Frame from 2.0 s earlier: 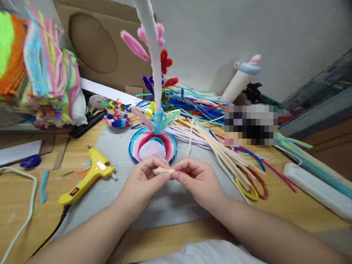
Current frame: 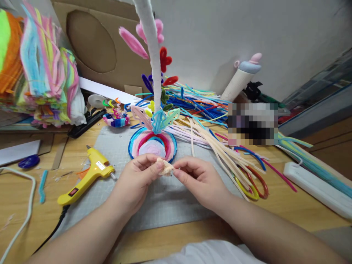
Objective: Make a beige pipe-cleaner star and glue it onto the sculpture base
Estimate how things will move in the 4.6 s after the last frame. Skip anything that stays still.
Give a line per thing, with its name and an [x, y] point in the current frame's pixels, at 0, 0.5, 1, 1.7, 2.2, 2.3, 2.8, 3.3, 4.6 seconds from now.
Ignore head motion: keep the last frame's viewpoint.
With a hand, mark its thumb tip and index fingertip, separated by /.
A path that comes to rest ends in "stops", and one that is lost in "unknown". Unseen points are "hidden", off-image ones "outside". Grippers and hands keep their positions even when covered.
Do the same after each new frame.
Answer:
beige pipe-cleaner star: [166, 167] [165, 166] [164, 167] [164, 176] [168, 183] [168, 183] [167, 185] [167, 177] [166, 173]
left hand: [168, 163]/[165, 164] [174, 171]/[171, 167] [172, 169]/[171, 169] [172, 179]/[172, 182] [177, 189]/[174, 190] [177, 191]/[175, 190] [177, 195]/[174, 192] [177, 182]/[177, 177] [171, 169]/[170, 169]
right hand: [172, 171]/[170, 173] [174, 169]/[171, 170] [176, 171]/[173, 171] [178, 177]/[176, 181] [182, 177]/[171, 178] [181, 180]/[171, 179] [180, 187]/[179, 193] [175, 177]/[184, 180] [170, 179]/[172, 182]

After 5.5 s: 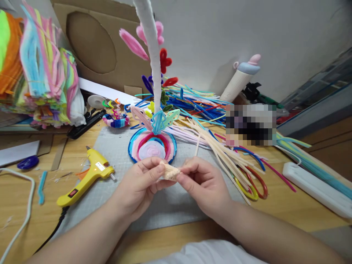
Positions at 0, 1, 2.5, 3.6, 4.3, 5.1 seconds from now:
beige pipe-cleaner star: [170, 172] [166, 170] [165, 168] [170, 194] [166, 182] [165, 178]
left hand: [169, 166]/[168, 169] [175, 172]/[171, 174] [174, 171]/[170, 173] [177, 193]/[175, 197] [178, 188]/[173, 190] [175, 183]/[168, 187]
right hand: [177, 177]/[182, 178] [176, 174]/[176, 179] [180, 178]/[175, 179] [181, 198]/[170, 194] [182, 187]/[177, 192] [174, 177]/[176, 182]

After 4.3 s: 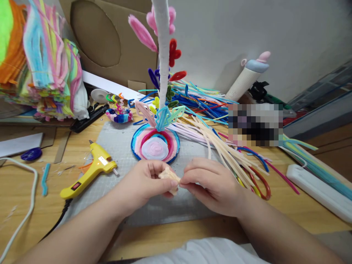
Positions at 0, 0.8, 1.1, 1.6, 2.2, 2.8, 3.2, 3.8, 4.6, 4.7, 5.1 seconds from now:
beige pipe-cleaner star: [170, 178] [168, 174] [169, 174] [174, 188] [173, 179] [171, 175] [170, 169] [172, 173] [171, 170] [169, 166] [169, 167]
left hand: [183, 185]/[177, 187] [179, 180]/[171, 184] [180, 181]/[174, 184] [180, 187]/[176, 189] [179, 181]/[175, 183] [182, 179]/[173, 181] [184, 175]/[173, 174] [176, 177]/[174, 176] [177, 173]/[176, 172] [178, 168]/[174, 168] [176, 169]/[171, 171]
right hand: [186, 184]/[181, 189] [178, 174]/[180, 179] [178, 175]/[182, 175] [188, 186]/[178, 184] [183, 179]/[177, 178] [183, 176]/[178, 179] [179, 172]/[179, 176] [178, 174]/[177, 178] [178, 171]/[180, 175] [180, 168]/[175, 167] [178, 177]/[177, 176]

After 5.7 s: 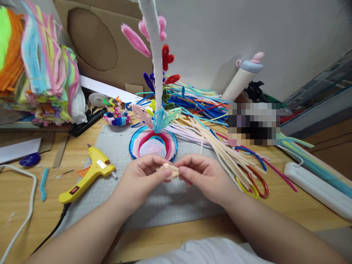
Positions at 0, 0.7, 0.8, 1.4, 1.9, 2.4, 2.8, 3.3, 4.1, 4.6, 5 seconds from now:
beige pipe-cleaner star: [172, 171] [171, 172] [169, 171] [165, 166] [173, 189] [175, 192] [173, 186] [168, 173] [170, 182] [168, 172] [167, 170]
left hand: [174, 170]/[172, 168] [175, 173]/[170, 168] [178, 177]/[172, 168] [175, 168]/[172, 169] [186, 198]/[180, 195] [182, 199]/[178, 193] [180, 193]/[176, 183] [179, 179]/[172, 175] [181, 181]/[177, 173] [172, 169]/[171, 167] [177, 174]/[172, 169]
right hand: [177, 170]/[174, 171] [179, 171]/[181, 173] [179, 171]/[181, 173] [180, 176]/[175, 178] [177, 181]/[176, 184] [191, 183]/[175, 189] [188, 178]/[173, 180] [179, 179]/[174, 181] [169, 173]/[175, 180] [176, 172]/[180, 173] [176, 171]/[180, 173]

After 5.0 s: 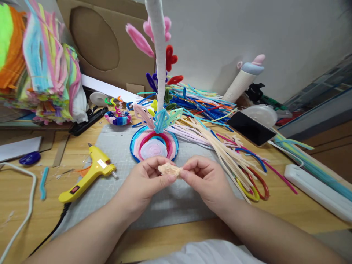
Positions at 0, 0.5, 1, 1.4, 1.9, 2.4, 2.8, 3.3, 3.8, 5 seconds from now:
beige pipe-cleaner star: [169, 170] [165, 167] [174, 188] [173, 183] [169, 171] [176, 166] [176, 170] [173, 183] [173, 182] [167, 168]
left hand: [179, 175]/[174, 169] [176, 169]/[172, 169] [182, 197]/[177, 193] [183, 190]/[175, 186] [177, 173]/[171, 172] [163, 152]/[174, 159] [165, 155]/[177, 165] [182, 182]/[179, 175] [178, 177]/[173, 177] [178, 171]/[175, 171]
right hand: [178, 172]/[182, 174] [183, 178]/[176, 178] [179, 186]/[180, 182] [178, 180]/[180, 178] [177, 175]/[174, 175] [183, 159]/[187, 165] [184, 162]/[188, 166] [172, 174]/[180, 178] [180, 169]/[186, 174] [176, 168]/[177, 170]

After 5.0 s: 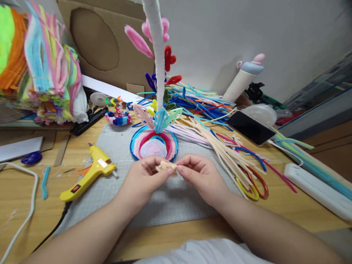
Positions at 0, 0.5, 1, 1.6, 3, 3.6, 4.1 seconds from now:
beige pipe-cleaner star: [167, 167] [165, 166] [170, 181] [169, 170] stops
left hand: [177, 169]/[174, 170] [173, 165]/[171, 167] [180, 187]/[174, 187] [178, 172]/[173, 172] [176, 176]/[174, 160] [172, 165]/[168, 162] [173, 168]/[169, 164]
right hand: [176, 167]/[176, 169] [181, 178]/[175, 180] [179, 179]/[176, 178] [175, 172]/[176, 175] [173, 168]/[173, 172] [177, 169]/[177, 170] [174, 175]/[178, 176]

